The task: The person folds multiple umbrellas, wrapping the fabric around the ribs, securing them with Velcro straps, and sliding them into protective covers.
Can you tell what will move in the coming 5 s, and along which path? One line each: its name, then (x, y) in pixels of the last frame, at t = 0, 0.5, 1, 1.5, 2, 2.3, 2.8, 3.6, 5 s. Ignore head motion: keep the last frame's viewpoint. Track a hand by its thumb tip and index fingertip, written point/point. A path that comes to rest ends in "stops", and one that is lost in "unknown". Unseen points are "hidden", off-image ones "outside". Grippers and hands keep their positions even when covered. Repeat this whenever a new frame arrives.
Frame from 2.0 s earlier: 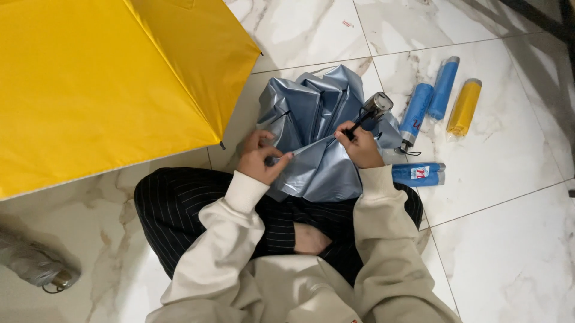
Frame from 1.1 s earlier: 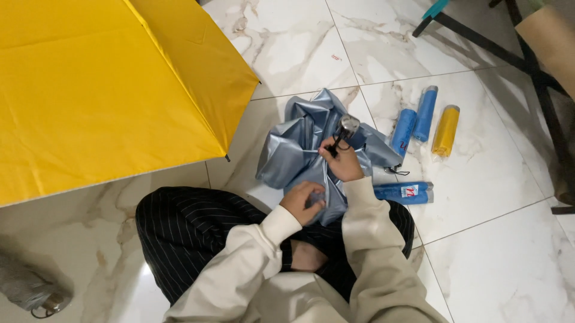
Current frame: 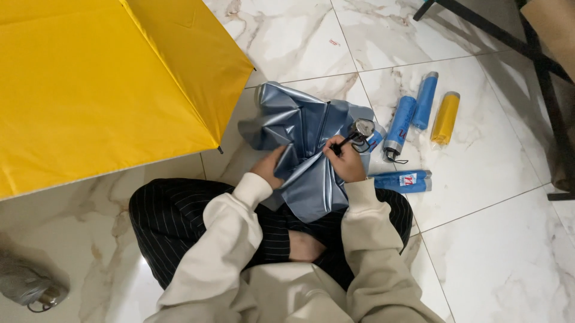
left hand: (285, 181)/(285, 145) (307, 186)/(305, 159) (333, 209)/(334, 182) (286, 175)/(287, 165) (273, 146)/(261, 142) (301, 183)/(299, 140) (288, 166)/(294, 136) (267, 171)/(265, 166) (276, 159)/(273, 154)
right hand: (324, 150)/(325, 149) (324, 139)/(326, 140) (306, 150)/(305, 144) (323, 142)/(323, 139) (334, 143)/(335, 144) (322, 146)/(323, 136) (325, 133)/(328, 133) (340, 130)/(340, 129) (318, 143)/(319, 139)

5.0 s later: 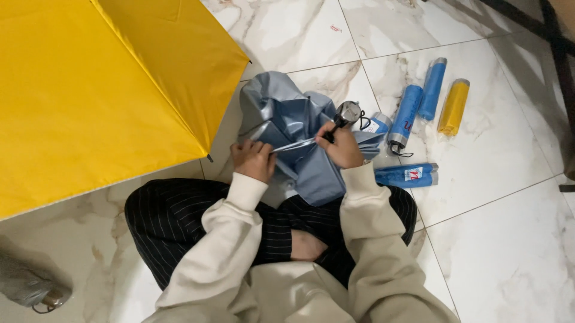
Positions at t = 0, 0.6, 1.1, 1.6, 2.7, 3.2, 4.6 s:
blue umbrella with silver lining: (307, 140) (325, 143) (337, 137) (320, 145) (314, 160) (312, 162) (299, 154)
left hand: (274, 157)/(271, 151) (304, 173)/(306, 132) (342, 182)/(335, 165) (329, 170)/(335, 160) (270, 149)/(250, 137) (279, 177)/(283, 152) (336, 199)/(336, 169)
right hand: (318, 139)/(319, 135) (336, 137)/(339, 142) (352, 122)/(353, 125) (334, 144)/(338, 144) (329, 156)/(330, 157) (326, 146)/(327, 151) (300, 149)/(298, 140)

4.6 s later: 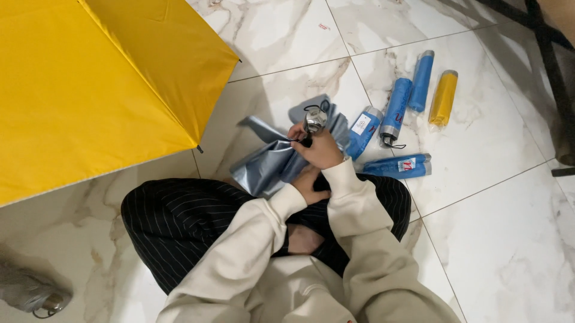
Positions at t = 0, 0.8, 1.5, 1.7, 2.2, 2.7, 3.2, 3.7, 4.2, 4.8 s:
blue umbrella with silver lining: (292, 148) (308, 145) (297, 148) (298, 148) (300, 144) (298, 147) (298, 146) (300, 145) (303, 147) (311, 147)
left hand: (330, 191)/(329, 162) (302, 174)/(297, 170) (280, 169)/(281, 170) (265, 163)/(264, 160) (267, 152)/(252, 139) (276, 173)/(267, 145) (256, 161)/(259, 140) (267, 158)/(264, 143) (273, 176)/(272, 170) (291, 179)/(299, 159)
right hand: (292, 143)/(290, 134) (317, 132)/(318, 129) (313, 132)/(311, 130) (313, 134)/(311, 132) (320, 132)/(318, 131) (315, 136)/(312, 135) (312, 137)/(309, 136) (317, 137)/(314, 136) (318, 135)/(317, 134) (313, 138)/(320, 129)

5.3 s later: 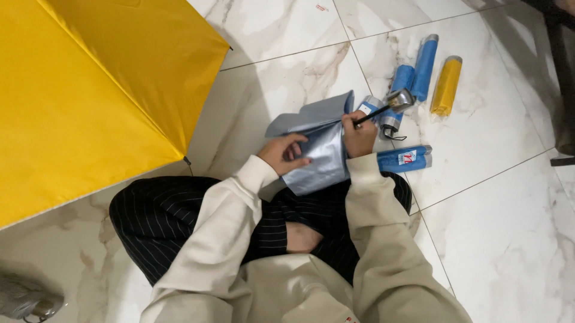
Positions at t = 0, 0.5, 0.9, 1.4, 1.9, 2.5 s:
blue umbrella with silver lining: (319, 144) (306, 149) (301, 152) (294, 163) (299, 157) (298, 134)
left hand: (309, 163)/(307, 140) (276, 179)/(270, 106) (286, 182)/(265, 115) (321, 203)/(300, 133) (285, 175)/(287, 141) (278, 183)/(269, 177)
right hand: (344, 115)/(346, 119) (346, 127)/(342, 131) (339, 134)/(333, 139) (336, 133)/(330, 136) (345, 154)/(341, 153) (350, 159)/(347, 157)

